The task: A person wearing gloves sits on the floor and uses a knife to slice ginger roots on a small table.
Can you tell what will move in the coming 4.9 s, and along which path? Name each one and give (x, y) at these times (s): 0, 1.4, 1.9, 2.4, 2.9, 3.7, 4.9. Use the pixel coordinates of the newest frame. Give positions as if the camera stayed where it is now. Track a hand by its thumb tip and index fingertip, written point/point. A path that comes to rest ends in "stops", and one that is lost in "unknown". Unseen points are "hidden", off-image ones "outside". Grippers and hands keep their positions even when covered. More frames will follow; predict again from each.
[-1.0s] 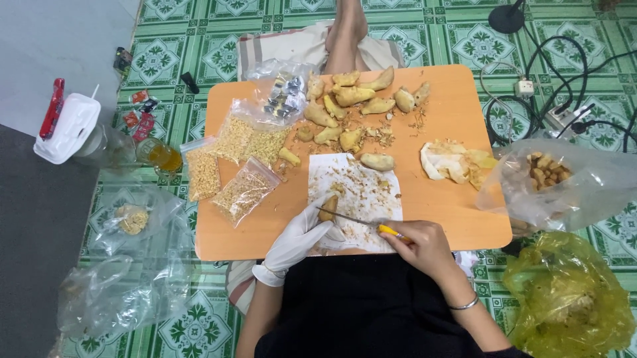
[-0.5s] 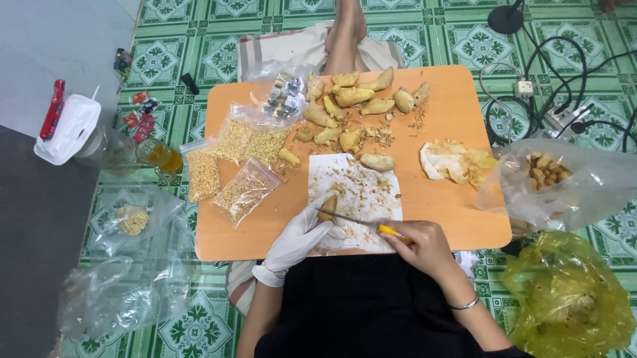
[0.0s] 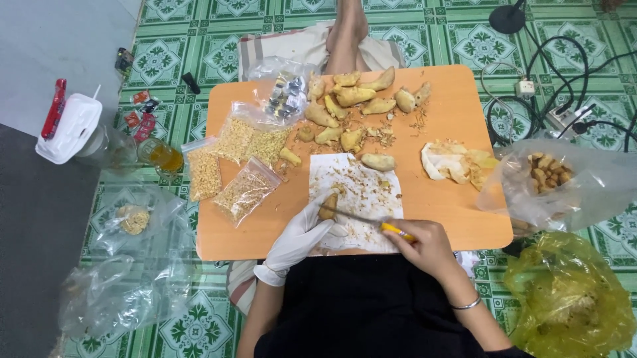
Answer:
yellow-handled knife: (369, 221) (379, 212) (410, 219) (394, 191) (383, 197) (365, 212) (367, 215)
brown ginger root piece: (327, 207) (307, 191) (306, 190) (308, 191) (323, 197) stops
left hand: (333, 225)/(330, 192) (324, 209)/(306, 173) (321, 207)/(305, 173) (323, 207)/(306, 172) (333, 219)/(321, 180) (329, 216)/(322, 182) (329, 211)/(325, 179)
right hand: (388, 233)/(388, 224) (399, 225)/(396, 216) (437, 229)/(441, 230) (414, 215)/(412, 208) (400, 217)/(398, 203) (384, 223)/(378, 210) (384, 225)/(381, 212)

